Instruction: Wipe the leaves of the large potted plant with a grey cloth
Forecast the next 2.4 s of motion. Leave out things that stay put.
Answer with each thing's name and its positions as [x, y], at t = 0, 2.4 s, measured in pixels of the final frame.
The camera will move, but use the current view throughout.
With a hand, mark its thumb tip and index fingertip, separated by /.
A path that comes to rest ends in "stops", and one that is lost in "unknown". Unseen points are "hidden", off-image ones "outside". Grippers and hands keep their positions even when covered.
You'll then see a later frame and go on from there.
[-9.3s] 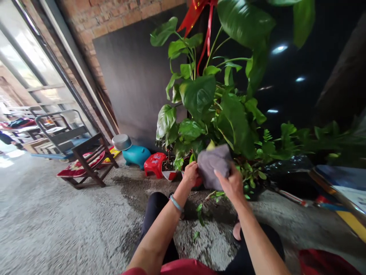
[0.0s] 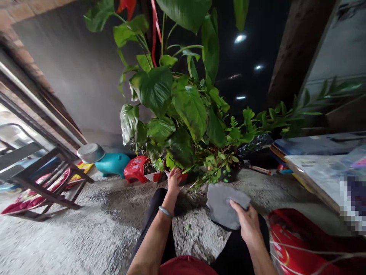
grey cloth: [226, 205] [169, 163]
left hand: [181, 172]/[177, 168] [165, 160]/[166, 162]
right hand: [230, 200]/[232, 198] [170, 162]/[177, 155]

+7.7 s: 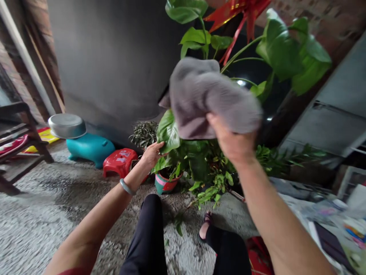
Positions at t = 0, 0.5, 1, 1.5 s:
grey cloth: [209, 99] [217, 194] [269, 175] [341, 149]
left hand: [165, 142]/[162, 143] [172, 162]/[171, 160] [260, 156]/[252, 146] [240, 149]/[233, 149]
right hand: [216, 113]/[227, 92] [227, 197]/[224, 184] unknown

